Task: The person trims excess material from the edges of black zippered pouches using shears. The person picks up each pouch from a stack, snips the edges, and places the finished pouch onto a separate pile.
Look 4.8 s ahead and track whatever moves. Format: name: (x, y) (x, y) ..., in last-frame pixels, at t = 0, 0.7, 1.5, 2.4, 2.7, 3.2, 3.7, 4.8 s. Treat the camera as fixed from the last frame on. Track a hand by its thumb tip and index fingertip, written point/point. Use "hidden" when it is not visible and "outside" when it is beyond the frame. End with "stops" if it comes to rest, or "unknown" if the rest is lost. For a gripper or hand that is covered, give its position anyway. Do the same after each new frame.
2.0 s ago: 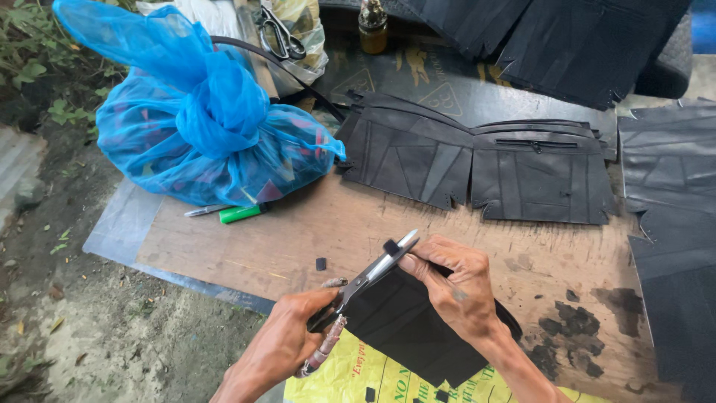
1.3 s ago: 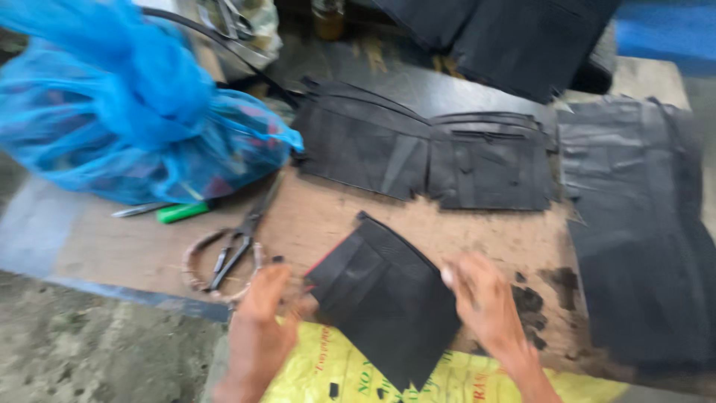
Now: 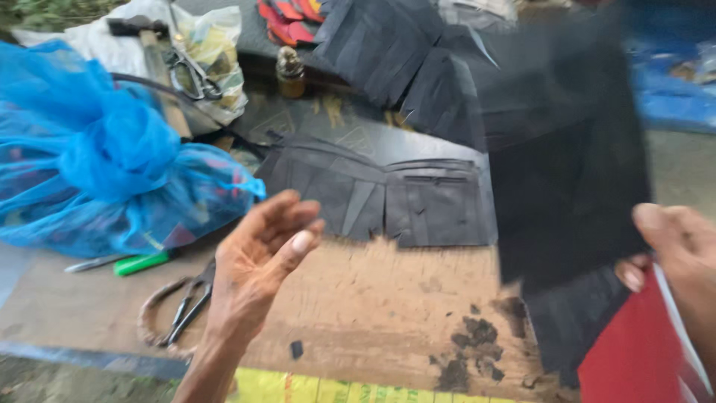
black zippered pouch with red lining: (587, 235) (558, 236) stops
black zippered pouch with red lining: (384, 204) (384, 204) (385, 195) (385, 287) (392, 327) (336, 339) (336, 347) (346, 340)
left hand: (307, 239)/(293, 197) (284, 230)/(273, 206) (310, 187)/(278, 160) (315, 240)/(316, 255) (319, 308)/(328, 306) (269, 313)/(276, 302) (269, 326)/(271, 314) (263, 333)/(257, 320)
right hand: (644, 223)/(636, 240) (525, 208)/(525, 203) (374, 282)/(371, 273) (464, 232)/(453, 236) (457, 269)/(430, 264) (409, 341)/(403, 309) (408, 340)/(410, 325) (450, 356)/(436, 348)

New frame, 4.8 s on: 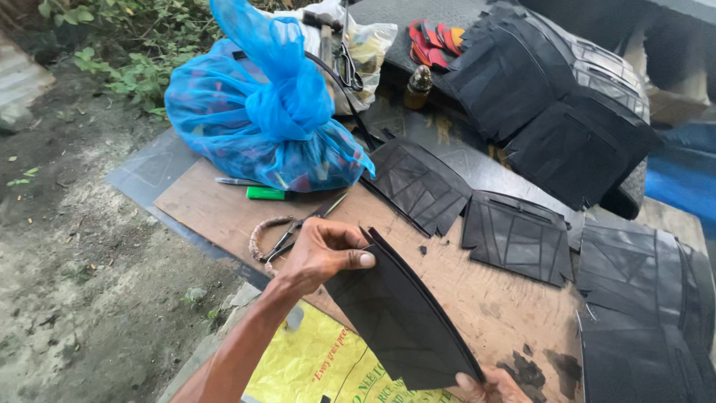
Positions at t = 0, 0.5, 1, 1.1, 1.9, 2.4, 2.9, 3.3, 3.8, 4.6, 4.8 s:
black zippered pouch with red lining: (403, 319) (398, 321) (405, 311) (406, 309) (418, 309) (409, 300) (403, 290) (434, 289) (421, 298) (409, 306) (418, 305)
left hand: (371, 261)/(367, 252) (383, 258)/(378, 251) (405, 247)/(393, 243) (410, 246)/(394, 240) (399, 267)/(397, 235) (374, 260)/(374, 246) (348, 256)/(347, 242) (383, 272)/(373, 244) (379, 252)/(372, 246) (371, 254)/(362, 256) (375, 257)/(365, 260)
right hand: (491, 379)/(479, 367) (460, 372)/(466, 372) (462, 360)/(461, 357) (467, 351)/(464, 347) (425, 234)/(426, 229) (444, 247)/(436, 238) (472, 298)/(470, 304) (501, 298)/(498, 291) (494, 306)/(494, 301) (483, 319)/(482, 315) (490, 327)/(496, 320)

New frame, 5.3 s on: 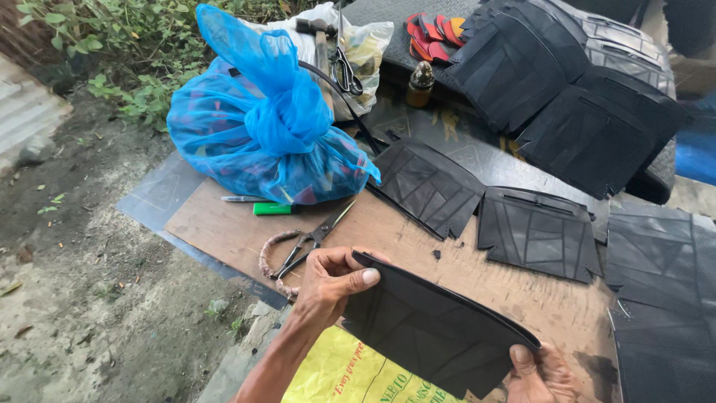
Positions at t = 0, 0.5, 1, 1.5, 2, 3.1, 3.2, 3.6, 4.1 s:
shears with wrapped handles: (308, 240) (308, 240) (308, 240) (308, 240) (308, 240) (315, 304) (337, 305) (372, 307) (376, 306)
left hand: (372, 278)/(364, 280) (379, 276)/(370, 280) (388, 269)/(358, 262) (404, 260)/(380, 242) (401, 272)/(372, 242) (320, 321)/(321, 296) (325, 335)/(332, 304) (345, 348)/(359, 297) (356, 345)/(372, 307)
right hand: (519, 349)/(524, 342) (525, 359)/(532, 349) (526, 360)/(533, 350) (505, 292)/(511, 274) (402, 266)/(400, 258) (422, 276)/(424, 266) (431, 272)/(435, 263) (435, 283)/(438, 273) (435, 282)/(436, 274)

